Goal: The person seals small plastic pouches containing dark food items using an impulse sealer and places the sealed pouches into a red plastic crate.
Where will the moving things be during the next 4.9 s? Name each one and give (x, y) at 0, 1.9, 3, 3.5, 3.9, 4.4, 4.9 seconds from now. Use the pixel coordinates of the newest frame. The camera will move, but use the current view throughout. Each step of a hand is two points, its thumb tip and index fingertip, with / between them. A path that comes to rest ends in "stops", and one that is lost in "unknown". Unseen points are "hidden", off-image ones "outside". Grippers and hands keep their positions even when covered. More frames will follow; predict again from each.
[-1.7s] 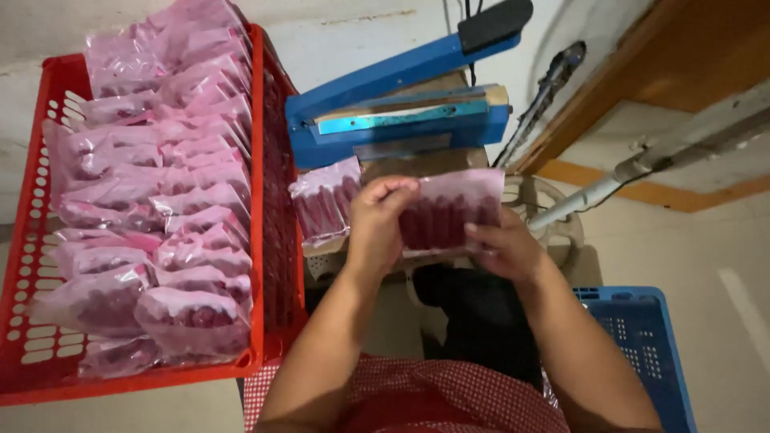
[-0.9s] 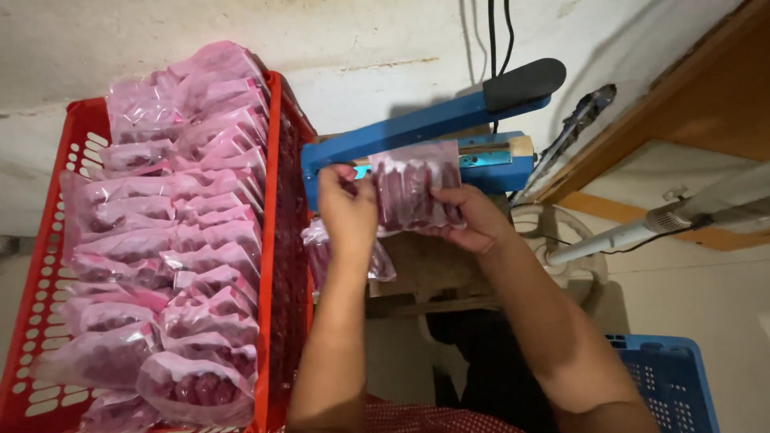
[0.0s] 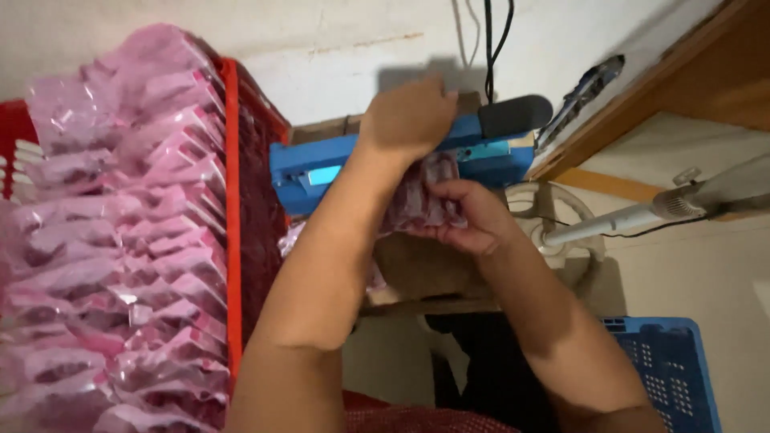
pink pouch of dark food: (423, 195) (411, 194) outside hidden hidden hidden hidden
pink pouch of dark food: (292, 241) (292, 241) (292, 241) (327, 265) (308, 317) (437, 392) outside
blue impulse sealer with lever: (407, 147) (417, 134) (407, 128) stops
left hand: (449, 93)/(437, 104) (441, 39)/(435, 74) (403, 390)/(405, 372) (387, 389)/(390, 370) (376, 377)/(365, 351) (396, 336)/(386, 322) (451, 348)/(445, 332)
right hand: (431, 189)/(411, 176) (426, 191)/(410, 178) (652, 393)/(656, 365) (356, 223)/(366, 215) (352, 250)/(355, 245) (492, 286)/(503, 282) outside/(498, 365)

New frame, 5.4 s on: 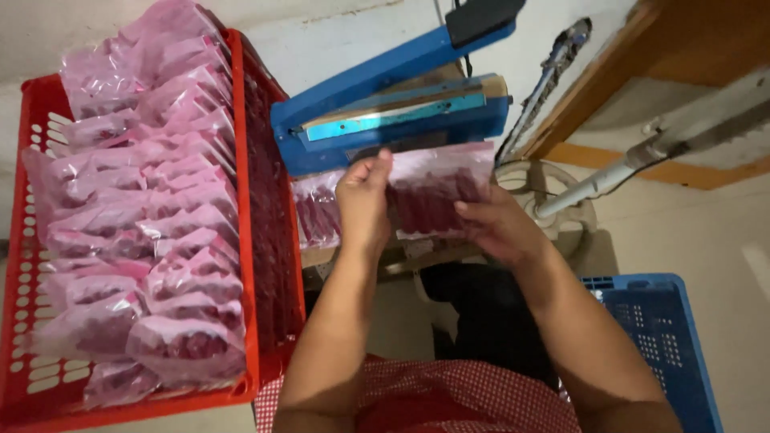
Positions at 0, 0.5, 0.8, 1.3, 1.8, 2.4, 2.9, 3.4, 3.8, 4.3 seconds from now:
pink pouch of dark food: (438, 190) (395, 133) (396, 132) (412, 146) (404, 139) (417, 141) (406, 140) (403, 141) (624, 277) hidden
blue impulse sealer with lever: (391, 87) (391, 87) (391, 87) (398, 110) (395, 98) (398, 103) (398, 99) (393, 91) stops
left hand: (382, 154)/(388, 167) (331, 121)/(314, 115) (398, 1)/(384, 12) (444, 48)/(423, 57) (435, 27)/(424, 38) (438, 42)/(416, 57) (433, 16)/(420, 42) outside (429, 222)/(431, 209) (414, 306)/(412, 296)
right hand: (445, 204)/(443, 180) (409, 133)/(403, 134) (411, 138)/(402, 131) (416, 143)/(404, 136) (414, 129)/(405, 140) (414, 133)/(407, 141) (415, 129)/(404, 139) (419, 149)/(409, 137) (620, 289)/(629, 289) (403, 214)/(409, 196)

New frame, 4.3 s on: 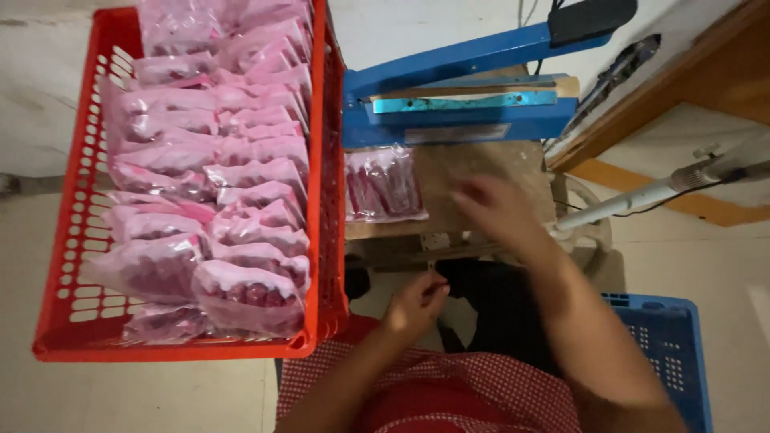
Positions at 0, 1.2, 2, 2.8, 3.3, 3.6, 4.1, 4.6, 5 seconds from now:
pink pouch of dark food: (383, 184) (502, 233) (492, 249) (507, 249) (513, 225) (499, 200) (452, 126) (454, 121) (463, 131)
left hand: (448, 290)/(444, 281) (492, 217)/(481, 206) (491, 245)/(487, 238) (451, 222)/(465, 218) (489, 204)/(485, 204) (468, 157)/(471, 178) (424, 114)/(401, 105) outside (536, 38)/(497, 57)
right hand: (456, 197)/(461, 181) (580, 206)/(588, 205) (532, 263)/(539, 257) (514, 266)/(513, 259) (518, 265)/(512, 212) (512, 222)/(507, 193) (471, 136)/(466, 129) (476, 128)/(463, 122) (482, 128)/(464, 122)

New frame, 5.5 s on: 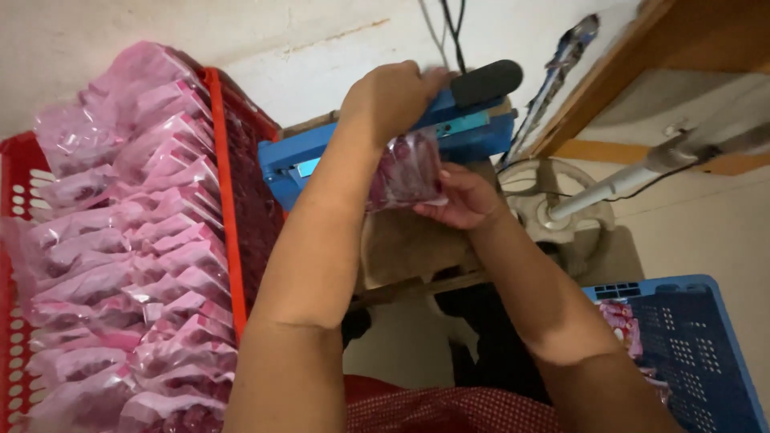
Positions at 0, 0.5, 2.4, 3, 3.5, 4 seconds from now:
pink pouch of dark food: (82, 402) (82, 402) (82, 402) (113, 408) (107, 426) (217, 369)
blue impulse sealer with lever: (390, 132) (393, 105) (387, 110) stops
left hand: (423, 96)/(440, 74) (429, 30)/(410, 62) (10, 378)/(8, 371) outside/(45, 408) (74, 422)/(51, 430) (143, 406)/(71, 416)

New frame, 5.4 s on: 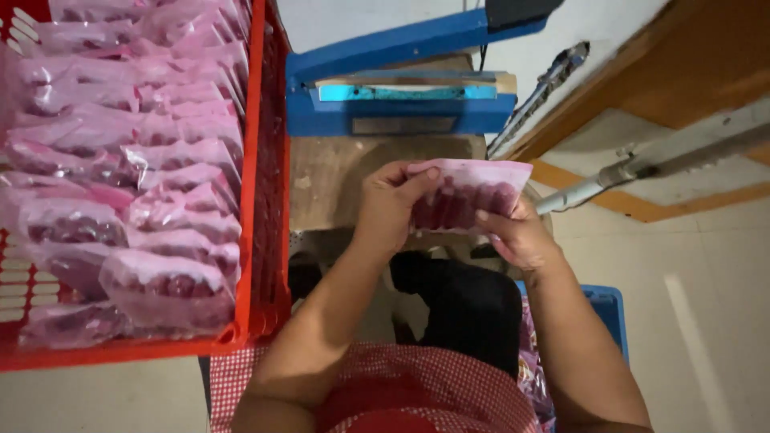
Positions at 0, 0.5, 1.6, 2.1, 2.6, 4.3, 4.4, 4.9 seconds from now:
pink pouch of dark food: (467, 196) (421, 111) (432, 124) (421, 113) (429, 124) hidden hidden hidden
pink pouch of dark food: (75, 238) (75, 238) (75, 238) (75, 238) (75, 238) (75, 238) (83, 268) (25, 248)
blue impulse sealer with lever: (403, 67) (403, 67) (406, 88) (419, 62) (405, 87) (411, 68) stops
left hand: (440, 170)/(432, 166) (353, 85)/(350, 88) (460, 43)/(455, 51) (483, 2)/(457, 12) (466, 35)/(452, 43) (38, 256)/(16, 237) (56, 281)/(36, 262) outside
right hand: (465, 214)/(473, 193) (431, 109)/(427, 109) (439, 114)/(423, 112) (438, 111)/(423, 109) (436, 116)/(422, 113) (547, 260)/(550, 246) (539, 269)/(530, 245) (400, 293)/(371, 248)

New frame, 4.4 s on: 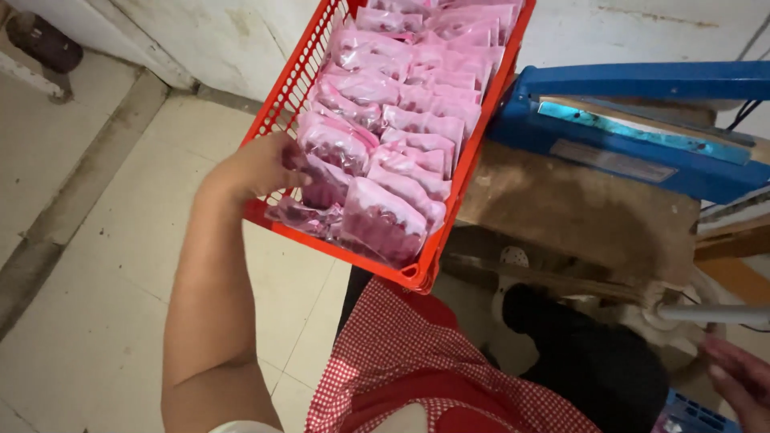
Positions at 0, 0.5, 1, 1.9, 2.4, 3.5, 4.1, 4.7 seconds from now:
pink pouch of dark food: (322, 180) (332, 147) (560, 193) (672, 222) (640, 167) (627, 162) stops
left hand: (305, 182)/(298, 165) (298, 118)/(287, 124) (551, 143)/(520, 130) (665, 193)/(647, 188) (621, 136)/(604, 128) (745, 74)/(698, 92) (737, 84)/(707, 88) (706, 77)/(703, 82)
right hand: (710, 372)/(706, 340) (572, 306)/(553, 254) (659, 173)/(648, 171) (669, 238)/(685, 216) (668, 168)/(663, 164) (653, 150)/(636, 143) (651, 143)/(634, 147) (650, 151)/(633, 150)

